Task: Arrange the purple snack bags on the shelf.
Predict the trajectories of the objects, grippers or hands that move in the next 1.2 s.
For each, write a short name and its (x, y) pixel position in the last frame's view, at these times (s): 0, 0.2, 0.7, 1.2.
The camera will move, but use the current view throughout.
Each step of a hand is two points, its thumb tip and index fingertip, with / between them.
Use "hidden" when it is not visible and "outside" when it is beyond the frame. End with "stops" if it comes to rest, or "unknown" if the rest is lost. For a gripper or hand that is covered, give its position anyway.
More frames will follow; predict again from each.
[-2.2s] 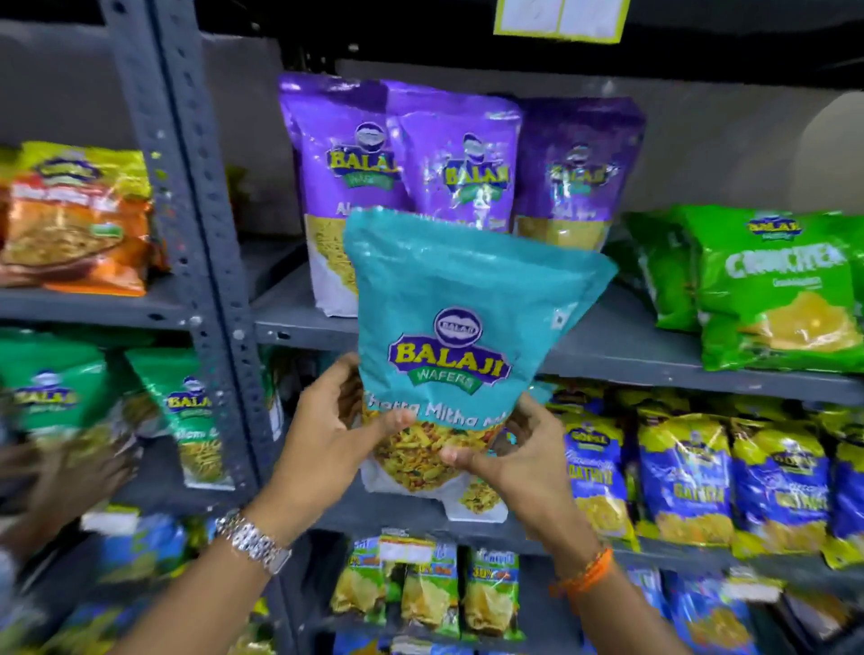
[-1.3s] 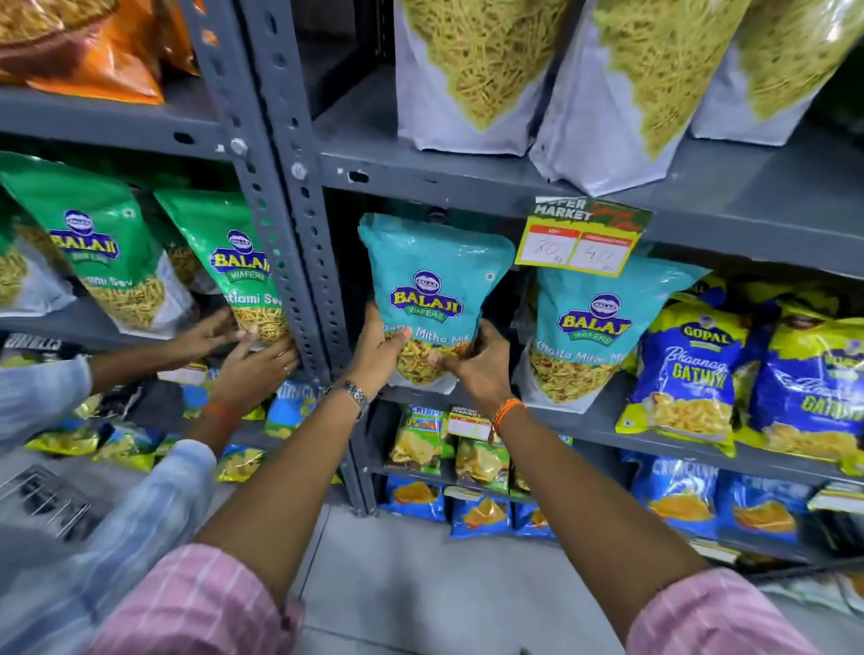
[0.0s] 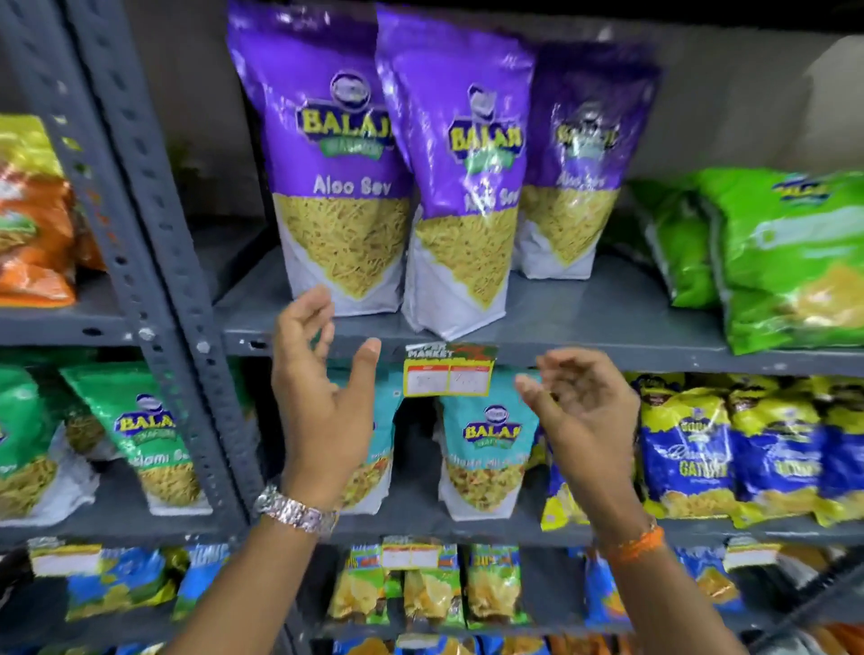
purple Balaji Aloo Sev bag: (463, 182) (463, 182) (475, 198) (600, 184)
left hand: (370, 342)/(330, 296) (444, 298)/(389, 251) (469, 289)/(420, 249) (555, 279)/(534, 250)
right hand: (515, 384)/(543, 365) (501, 294)/(532, 246) (495, 268)/(497, 243) (590, 261)/(612, 234)

